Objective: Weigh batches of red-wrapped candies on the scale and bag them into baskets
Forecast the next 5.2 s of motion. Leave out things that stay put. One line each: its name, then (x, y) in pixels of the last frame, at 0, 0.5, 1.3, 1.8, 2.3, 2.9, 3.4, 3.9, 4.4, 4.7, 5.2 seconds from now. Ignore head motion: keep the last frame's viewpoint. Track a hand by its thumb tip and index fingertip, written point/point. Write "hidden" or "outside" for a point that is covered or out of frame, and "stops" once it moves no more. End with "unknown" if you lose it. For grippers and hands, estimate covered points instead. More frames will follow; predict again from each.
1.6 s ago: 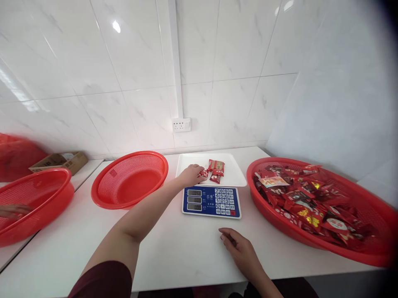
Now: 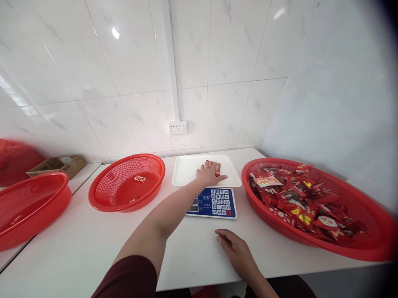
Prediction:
bunch of red and gold candy packets: (214, 168) (213, 168) (129, 188) stops
red candy with white and dark print: hidden hidden hidden hidden hidden hidden hidden (308, 170) (206, 164) (193, 169) (193, 169)
red candy with yellow label: hidden hidden hidden hidden hidden hidden hidden hidden (214, 161) (212, 165) (209, 172)
left hand: (227, 176)/(217, 164) (214, 171)/(215, 167) (147, 169)/(143, 161) (211, 219)/(215, 206) (217, 241)/(226, 227) (213, 232)/(220, 219) (212, 232)/(218, 221) (212, 232)/(220, 224) (211, 232)/(218, 227) (212, 232)/(218, 229) (210, 227)/(217, 227)
right hand: (220, 236)/(215, 232) (220, 236)/(215, 232) (219, 236)/(214, 229) (239, 203)/(244, 177) (318, 217)/(319, 193) (326, 185)/(326, 179) (310, 171)/(310, 164) (307, 165)/(311, 160) (210, 150)/(211, 146) (207, 154)/(209, 153) (217, 152)/(216, 148)

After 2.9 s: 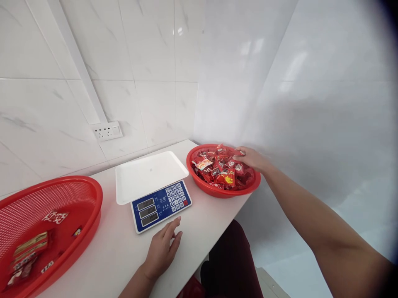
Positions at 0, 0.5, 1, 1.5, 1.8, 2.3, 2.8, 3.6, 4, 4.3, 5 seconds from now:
red candy with white and dark print: hidden hidden (223, 150) (151, 170) (138, 179) stops
red candy with yellow label: hidden hidden hidden (164, 161) (162, 166) (162, 174) stops
pale orange and white snack packet: (203, 164) (203, 164) (203, 164) (203, 164) (203, 164) (203, 164) (203, 164) (216, 156) (216, 160) (215, 164) (215, 164)
left hand: (178, 234)/(181, 217) (177, 234)/(180, 220) (178, 234)/(182, 221) (176, 235)/(181, 226) (177, 235)/(182, 227) (175, 231)/(180, 225) (174, 228)/(179, 224) (174, 228)/(178, 224) (173, 228)/(177, 224) (175, 229)/(180, 226) (175, 231)/(181, 228)
right hand: (233, 157)/(232, 153) (224, 151)/(223, 146) (222, 147)/(223, 143) (154, 152)/(154, 148) (152, 157)/(154, 156) (161, 152)/(160, 149) (221, 172)/(212, 163) (218, 160)/(216, 158) (198, 166)/(196, 161) (207, 180)/(208, 175) (175, 156)/(173, 158)

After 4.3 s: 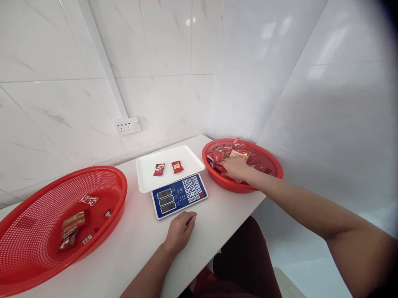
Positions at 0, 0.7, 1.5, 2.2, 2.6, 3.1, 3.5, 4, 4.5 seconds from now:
red and orange candy packet: hidden (189, 147) (165, 163) stops
right hand: (224, 174)/(225, 169) (193, 148)/(190, 151) unknown

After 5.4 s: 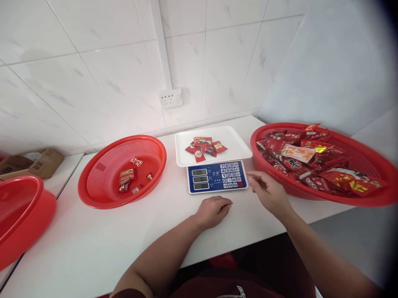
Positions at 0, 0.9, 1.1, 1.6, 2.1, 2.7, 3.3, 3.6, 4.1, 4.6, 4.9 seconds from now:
red candy with round white label: (199, 156) (199, 156) (199, 156) (198, 155) (200, 148) (296, 151) hidden hidden hidden hidden hidden
small bright red candy: hidden hidden hidden hidden hidden hidden hidden hidden (309, 125) (257, 125) (199, 150)
pale orange and white snack packet: (298, 152) (298, 152) (298, 152) (298, 152) (298, 152) (298, 152) (296, 158) (288, 163) stops
left hand: (229, 207)/(234, 204) (231, 207)/(235, 205) (231, 208)/(236, 205) (201, 152)/(197, 148) (208, 146)/(205, 142) (304, 154)/(303, 153) (322, 165)/(320, 154) (243, 182)/(240, 178) (208, 196)/(207, 196) (201, 192)/(203, 191) (190, 200)/(194, 196)
right hand: (250, 178)/(246, 175) (245, 201)/(241, 200) (246, 201)/(241, 199) (247, 202)/(241, 201) (249, 201)/(241, 200) (250, 202)/(242, 201) (252, 206)/(243, 205) (316, 169)/(301, 165) (299, 126)/(302, 129) (253, 126)/(249, 125) (205, 142)/(201, 139)

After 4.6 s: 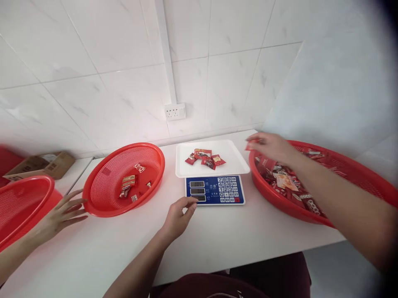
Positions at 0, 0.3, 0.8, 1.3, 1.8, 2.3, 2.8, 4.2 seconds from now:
red plastic basket: hidden hidden hidden (48, 203) (48, 203) (93, 188) (125, 178) (124, 180)
small bright red candy: (252, 144) (197, 163) (193, 166) (193, 166) (193, 166) (193, 166) (193, 166) hidden
left hand: (195, 205)/(198, 204) (184, 212)/(189, 208) (172, 212)/(176, 208) (193, 206)/(184, 188) (197, 213)/(185, 189) (134, 185)/(124, 176) (160, 185)/(155, 175) (170, 165)/(166, 152)
right hand: (249, 143)/(246, 142) (203, 156)/(200, 152) (230, 175)/(227, 163) (241, 198)/(244, 185) (235, 197)/(237, 182) (235, 202)/(245, 186) stops

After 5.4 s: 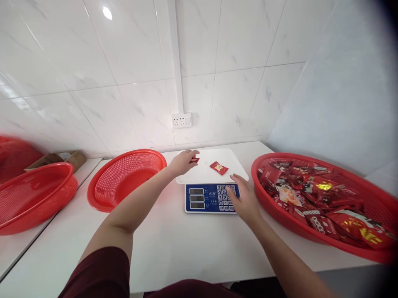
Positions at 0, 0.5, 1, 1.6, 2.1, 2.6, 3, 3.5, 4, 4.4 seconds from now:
red candy with yellow label: (219, 168) (210, 167) (137, 196) stops
red and orange candy packet: (194, 160) (154, 179) stops
left hand: (196, 163)/(199, 154) (147, 186)/(146, 173) (178, 226)/(185, 218) (238, 223)/(246, 218) (226, 211)/(230, 206) (215, 199)/(218, 194) (213, 197)/(215, 191) (214, 201)/(219, 194) (213, 199)/(217, 192) (211, 198)/(216, 191)
right hand: (229, 187)/(229, 176) (210, 169)/(206, 166) (181, 183)/(174, 168) (289, 202)/(288, 201) (292, 189)/(288, 190) (299, 212)/(282, 193) (308, 189)/(306, 172) (297, 210)/(285, 181) (297, 204)/(290, 187) (310, 173)/(309, 170)

